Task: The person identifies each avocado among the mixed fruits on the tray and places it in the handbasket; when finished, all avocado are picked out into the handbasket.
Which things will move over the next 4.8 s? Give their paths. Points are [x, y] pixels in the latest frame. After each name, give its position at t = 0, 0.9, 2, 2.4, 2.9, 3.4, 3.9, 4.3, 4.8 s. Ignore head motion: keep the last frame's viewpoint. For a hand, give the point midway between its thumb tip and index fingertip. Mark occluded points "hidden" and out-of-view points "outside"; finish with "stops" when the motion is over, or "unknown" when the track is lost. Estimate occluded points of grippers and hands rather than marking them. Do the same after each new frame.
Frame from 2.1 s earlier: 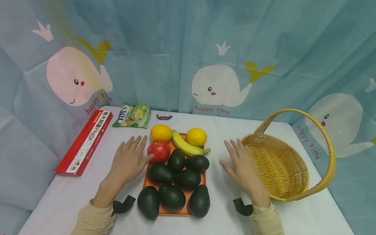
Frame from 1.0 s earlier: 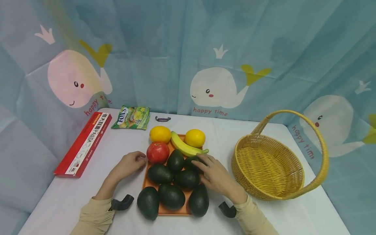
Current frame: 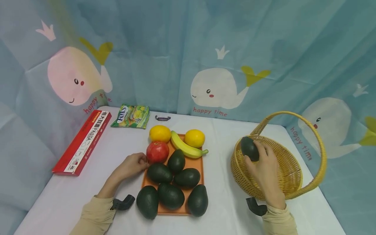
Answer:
small dark green avocado: [250, 149] [248, 162] [257, 164] stops
dark green avocado: [197, 200] [197, 200] [196, 202] [197, 201] [231, 161] [246, 158] [245, 164] [245, 165] [249, 172]
right hand: [247, 150] [241, 159] [192, 208] [194, 204] [228, 164] [244, 159] [242, 165] [239, 159] [192, 176]

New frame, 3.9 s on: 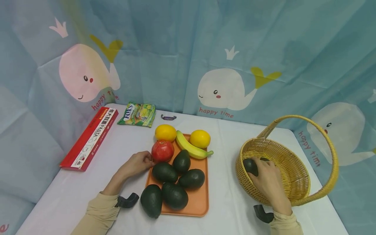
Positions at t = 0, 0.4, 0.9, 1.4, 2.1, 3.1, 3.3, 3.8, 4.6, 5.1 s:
dark green avocado: [251, 167] [251, 168] [269, 187] stops
dark green avocado: [192, 179] [192, 179] [192, 179] [192, 180] [220, 165] [253, 162] [254, 161] [251, 166] stops
right hand: [248, 168] [245, 162] [197, 177] [191, 183] [219, 169] [252, 162] [252, 160] [250, 167] [253, 166] [205, 172]

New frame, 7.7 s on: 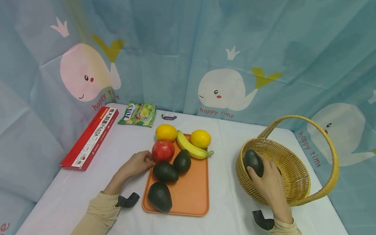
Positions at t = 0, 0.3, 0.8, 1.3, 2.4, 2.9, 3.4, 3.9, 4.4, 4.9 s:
dark green avocado: [253, 163] [255, 164] [256, 152] stops
dark green avocado: [160, 196] [160, 196] [160, 196] [160, 196] [164, 195] [171, 196] [182, 195] [243, 160] [252, 161] [253, 163]
right hand: [252, 162] [253, 163] [252, 170] [239, 166] [154, 211] [161, 206] [171, 201] [238, 158] [248, 159] [251, 161]

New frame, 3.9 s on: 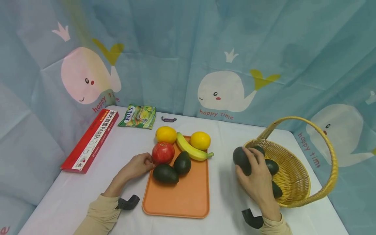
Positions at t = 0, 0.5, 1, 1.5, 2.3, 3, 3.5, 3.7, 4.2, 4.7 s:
dark green avocado: [243, 161] [251, 162] [253, 164] [252, 164] [260, 170] [273, 174] stops
dark green avocado: [182, 164] [182, 164] [182, 164] [182, 164] [182, 164] [182, 164] [184, 164] [186, 165] [192, 174] [215, 170]
right hand: [237, 159] [248, 160] [251, 162] [248, 163] [250, 171] [195, 167] [183, 174] [185, 175] [183, 184] [210, 172]

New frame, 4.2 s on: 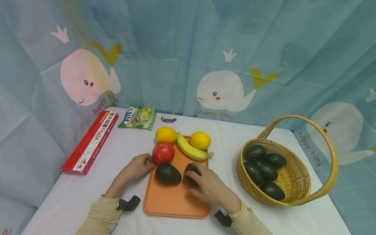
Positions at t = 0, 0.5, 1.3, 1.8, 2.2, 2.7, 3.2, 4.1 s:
dark green avocado: [193, 174] [215, 170] [252, 162] [251, 161] [250, 164] stops
right hand: [183, 184] [211, 172] [249, 161] [249, 158] [247, 164] [248, 167] [244, 161] [164, 183]

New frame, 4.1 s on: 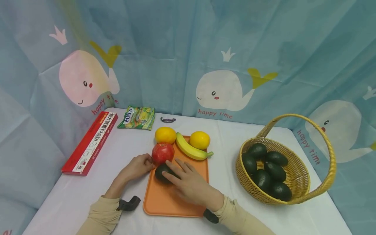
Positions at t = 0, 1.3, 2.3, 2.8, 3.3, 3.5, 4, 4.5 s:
dark green avocado: [166, 174] [204, 169] [252, 159] [252, 161] [254, 165] stops
right hand: [164, 183] [198, 170] [249, 156] [252, 161] [252, 166] [252, 166] [250, 164] [249, 167]

